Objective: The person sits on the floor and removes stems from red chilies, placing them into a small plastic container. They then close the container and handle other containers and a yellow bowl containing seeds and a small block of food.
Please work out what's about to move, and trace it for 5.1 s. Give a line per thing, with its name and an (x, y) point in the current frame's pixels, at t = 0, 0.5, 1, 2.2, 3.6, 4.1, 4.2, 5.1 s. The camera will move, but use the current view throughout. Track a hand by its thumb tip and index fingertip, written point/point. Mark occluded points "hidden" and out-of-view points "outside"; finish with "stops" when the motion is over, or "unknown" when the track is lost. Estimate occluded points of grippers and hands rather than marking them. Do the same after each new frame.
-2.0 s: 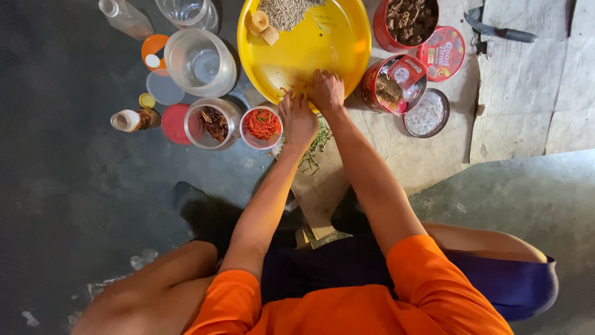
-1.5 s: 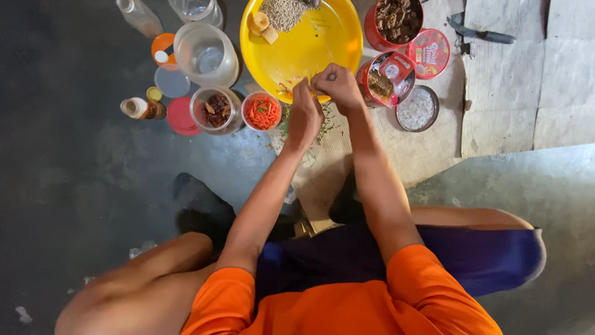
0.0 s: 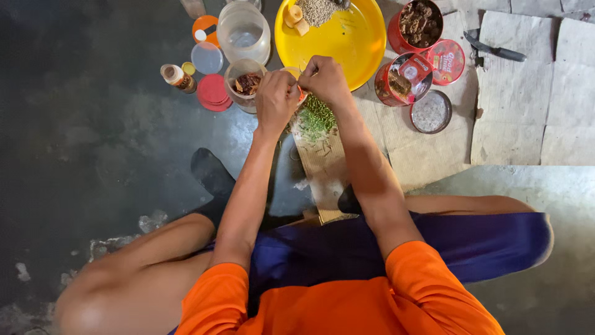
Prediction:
right hand: (303, 81)/(309, 80) (301, 81)/(307, 78) (301, 79)/(307, 78) (305, 73)/(311, 64) (299, 78)/(302, 72) (302, 80)/(306, 74) (301, 83)/(304, 77) (299, 90)/(300, 81)

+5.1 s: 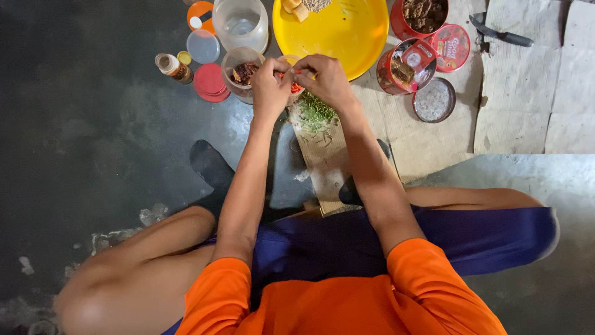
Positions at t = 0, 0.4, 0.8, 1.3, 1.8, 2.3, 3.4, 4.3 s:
handful of red chilies: hidden hidden hidden hidden (309, 71) (309, 71) (317, 82) (328, 73)
left hand: (293, 70)/(284, 68) (287, 66)/(279, 67) (286, 67)/(277, 68) (300, 66)/(295, 62) (324, 110)/(322, 85) (322, 111)/(310, 88) stops
right hand: (296, 76)/(298, 67) (296, 70)/(296, 64) (297, 71)/(298, 67) (311, 71)/(309, 64) (335, 83)/(332, 82) (328, 80)/(331, 77) (317, 89)/(311, 84) (323, 80)/(323, 76)

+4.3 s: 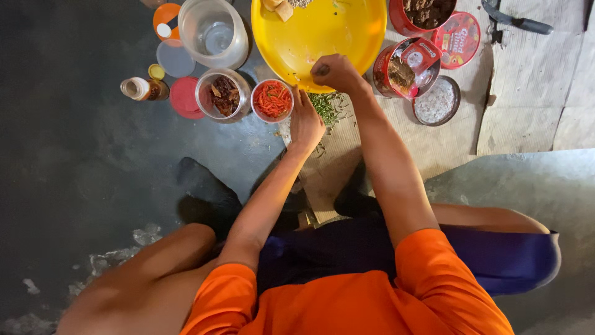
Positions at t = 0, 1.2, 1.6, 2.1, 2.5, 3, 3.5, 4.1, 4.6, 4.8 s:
handful of red chilies: (318, 73) (271, 80) (266, 79) (288, 69) (313, 60) (299, 73) (289, 77) (281, 82) stops
left hand: (315, 115)/(298, 90) (271, 85)/(265, 81) (267, 81)/(260, 81) (270, 80)/(264, 79) (314, 107)/(302, 91) (294, 86)/(291, 71) (285, 86)/(280, 76) (276, 81)/(273, 77) (273, 80)/(268, 78) (276, 80)/(271, 72)
right hand: (315, 78)/(315, 74) (281, 84)/(275, 65) (277, 78)/(274, 61) (291, 72)/(288, 60) (318, 57)/(315, 48) (306, 69)/(301, 61) (297, 76)/(288, 64) (294, 71)/(289, 64) (289, 76)/(286, 66) (288, 75)/(287, 66)

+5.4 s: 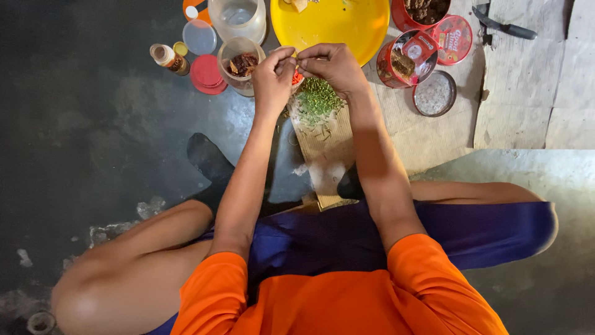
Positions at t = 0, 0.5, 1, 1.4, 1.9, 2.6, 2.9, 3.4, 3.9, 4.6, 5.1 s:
left hand: (291, 60)/(291, 48) (297, 67)/(294, 61) (294, 64)/(294, 57) (294, 64)/(290, 62) (285, 63)/(282, 58) (306, 64)/(299, 61) (302, 65)/(295, 66) (293, 63)/(295, 67) (290, 68)/(288, 74) (302, 67)/(302, 59) (304, 67)/(297, 68)
right hand: (304, 62)/(301, 57) (305, 64)/(303, 60) (304, 64)/(303, 56) (302, 64)/(301, 57) (305, 63)/(303, 56) (315, 59)/(312, 54) (309, 64)/(306, 59) (303, 66)/(301, 59) (305, 62)/(300, 56) (316, 67)/(310, 45) (309, 69)/(309, 60)

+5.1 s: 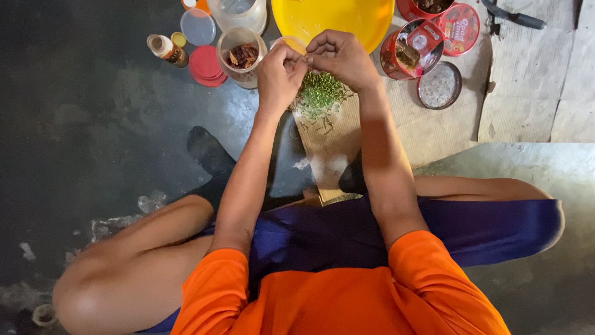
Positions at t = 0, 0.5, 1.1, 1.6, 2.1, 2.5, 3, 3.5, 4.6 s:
handful of red chilies: (307, 57) (294, 57) (318, 51) (308, 51) (301, 47) (294, 48) hidden hidden hidden
left hand: (305, 58)/(297, 59) (287, 55)/(283, 65) (318, 74)/(307, 67) (307, 56)/(302, 49) (299, 51)/(298, 53) (293, 53)/(289, 53) (308, 65)/(310, 54) (327, 94)/(322, 73) (325, 97)/(320, 75)
right hand: (310, 60)/(310, 50) (298, 57)/(298, 50) (325, 44)/(322, 22) (313, 50)/(314, 28) (306, 43)/(311, 27) (309, 35)/(316, 20) (335, 66)/(331, 50) (332, 62)/(335, 58) (333, 65)/(334, 59)

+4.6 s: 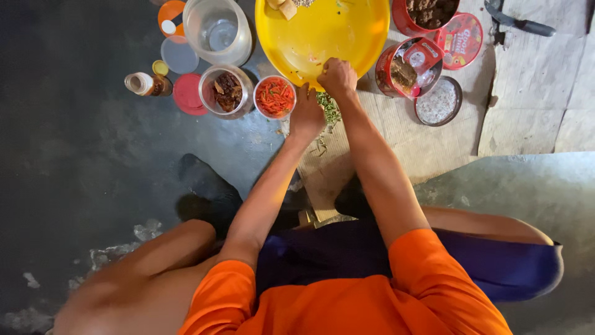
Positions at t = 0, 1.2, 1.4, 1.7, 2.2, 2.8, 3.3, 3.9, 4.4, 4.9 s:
small clear plastic container of red chilies: (275, 97) (275, 97) (275, 97) (275, 97) (275, 97) (275, 97) (275, 97) (275, 97) (270, 92) (259, 98)
small red chili: (324, 69) (292, 71) (289, 72) (290, 74) (287, 79) (282, 81) hidden hidden hidden hidden
left hand: (316, 111)/(311, 89) (288, 79)/(286, 77) (284, 76)/(282, 75) (284, 79)/(283, 76) (282, 82)/(280, 84) (272, 83)/(269, 82) (272, 89)/(275, 78) (306, 99)/(309, 83) (288, 82)/(286, 68) (249, 75)/(243, 61)
right hand: (324, 77)/(326, 70) (295, 78)/(293, 63) (294, 82)/(293, 57) (293, 81)/(290, 56) (289, 86)/(285, 62) (288, 86)/(286, 67) (292, 86)/(290, 81) (308, 69)/(307, 62) (305, 65)/(300, 59) (284, 56)/(280, 49)

